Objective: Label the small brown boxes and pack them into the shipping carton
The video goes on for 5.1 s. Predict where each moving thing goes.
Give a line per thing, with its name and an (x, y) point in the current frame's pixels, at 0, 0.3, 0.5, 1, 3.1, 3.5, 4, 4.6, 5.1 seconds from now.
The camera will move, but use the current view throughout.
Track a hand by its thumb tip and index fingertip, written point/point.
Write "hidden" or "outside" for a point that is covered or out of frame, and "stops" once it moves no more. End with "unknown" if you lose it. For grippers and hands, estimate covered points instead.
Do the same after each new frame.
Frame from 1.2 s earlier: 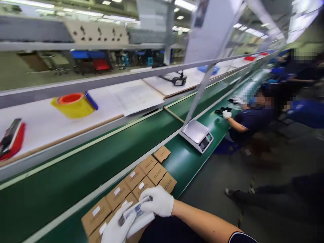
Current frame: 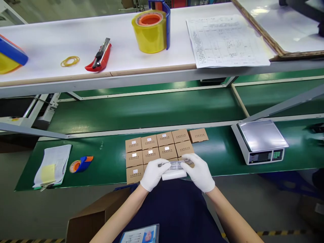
white label sheet: (174, 170) (175, 169) (176, 167) (175, 169) (169, 160) (164, 162) stops
left hand: (171, 164)/(171, 166) (172, 162)/(172, 164) (173, 161)/(173, 163) (174, 160)/(176, 164) (168, 155)/(168, 156) (162, 159)/(164, 159) (163, 157)/(165, 158) (163, 156)/(165, 158) (163, 159)/(165, 159)
right hand: (183, 163)/(182, 158) (186, 161)/(183, 160) (190, 161)/(187, 159) (185, 163)/(182, 153) (193, 141)/(193, 131) (186, 132)/(186, 123) (183, 131)/(182, 123) (181, 131)/(179, 122) (191, 138)/(190, 134)

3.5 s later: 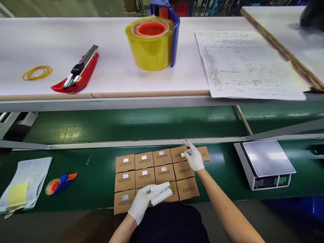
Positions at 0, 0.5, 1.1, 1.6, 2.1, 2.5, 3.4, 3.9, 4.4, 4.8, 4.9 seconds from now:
white label sheet: (161, 193) (162, 191) (162, 190) (161, 193) (161, 197) (160, 196) (157, 203) (157, 204) (158, 205) (175, 212) (175, 213)
left hand: (159, 190)/(160, 187) (160, 187)/(162, 186) (160, 185)/(162, 185) (159, 189)/(162, 187) (159, 195)/(160, 192) (159, 194)/(160, 191) (155, 201)/(156, 197) unknown
right hand: (186, 153)/(187, 141) (183, 150)/(183, 140) (181, 150)/(179, 139) (192, 159)/(190, 154) (187, 164)/(183, 158) (186, 164)/(183, 157) (191, 184)/(191, 187) (191, 183)/(190, 187) (195, 183)/(199, 186) (182, 205)/(178, 198) (182, 206)/(178, 198)

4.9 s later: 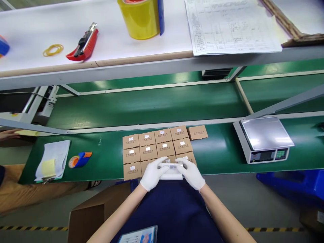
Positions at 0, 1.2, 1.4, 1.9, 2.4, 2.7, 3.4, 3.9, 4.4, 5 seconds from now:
white label sheet: (172, 171) (176, 179) (187, 173) (193, 160) (190, 162) (187, 161) (187, 160) (187, 162) (147, 157) (109, 143)
left hand: (168, 166)/(167, 158) (172, 174)/(172, 177) (187, 165)/(185, 169) (196, 153)/(194, 159) (189, 154)/(190, 157) (187, 152)/(187, 156) (187, 152)/(187, 156) (188, 155)/(187, 159) (144, 157)/(144, 155) (106, 148)/(106, 144)
right hand: (178, 166)/(175, 163) (185, 172)/(182, 169) (199, 166)/(194, 163) (209, 142)/(207, 144) (201, 127)/(199, 129) (201, 127)/(199, 129) (199, 127)/(199, 130) (200, 128)/(203, 124) (214, 150)/(215, 147) (188, 175)/(192, 171)

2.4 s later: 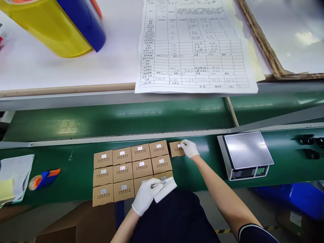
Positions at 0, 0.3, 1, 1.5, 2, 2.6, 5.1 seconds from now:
white label sheet: (165, 190) (162, 188) (162, 187) (163, 189) (119, 181) (81, 159) (83, 159)
stack of small brown boxes: (103, 176) (103, 176) (103, 176) (103, 176) (103, 176) (103, 176) outside
left hand: (163, 184)/(164, 186) (160, 182)/(162, 184) (160, 181)/(162, 184) (160, 186)/(161, 188) (112, 186)/(114, 181) (74, 168)/(76, 161) outside
right hand: (182, 144)/(181, 146) (183, 144)/(181, 146) (181, 144)/(180, 147) (181, 145)/(186, 139) (196, 169)/(198, 163) (165, 200)/(171, 193) outside/(77, 238)

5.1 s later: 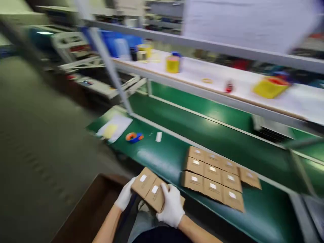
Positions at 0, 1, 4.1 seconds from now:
stack of small brown boxes: (154, 191) (95, 200) hidden
left hand: (137, 180)/(143, 178) (83, 198)/(87, 191) unknown
right hand: (159, 215)/(162, 186) (100, 215)/(107, 192) unknown

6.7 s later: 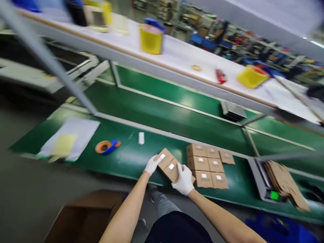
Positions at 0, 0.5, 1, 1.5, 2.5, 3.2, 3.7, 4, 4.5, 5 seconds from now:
stack of small brown boxes: (171, 167) outside outside (73, 242) (97, 230) outside hidden hidden hidden (85, 234)
stack of small brown boxes: (200, 164) (200, 164) (200, 164) (200, 164) (200, 164) (200, 164) (200, 164) (200, 164) (194, 170) (187, 178)
left hand: (162, 157)/(162, 157) outside outside (69, 232)/(72, 233) (93, 230)/(94, 229) outside/(90, 236) unknown
right hand: (174, 184)/(178, 165) outside/(78, 242) outside outside/(95, 217) (94, 225)/(99, 217) outside/(95, 237) (168, 205)/(170, 193) (194, 175)/(206, 169) (193, 183)/(200, 171) (188, 189)/(193, 170)

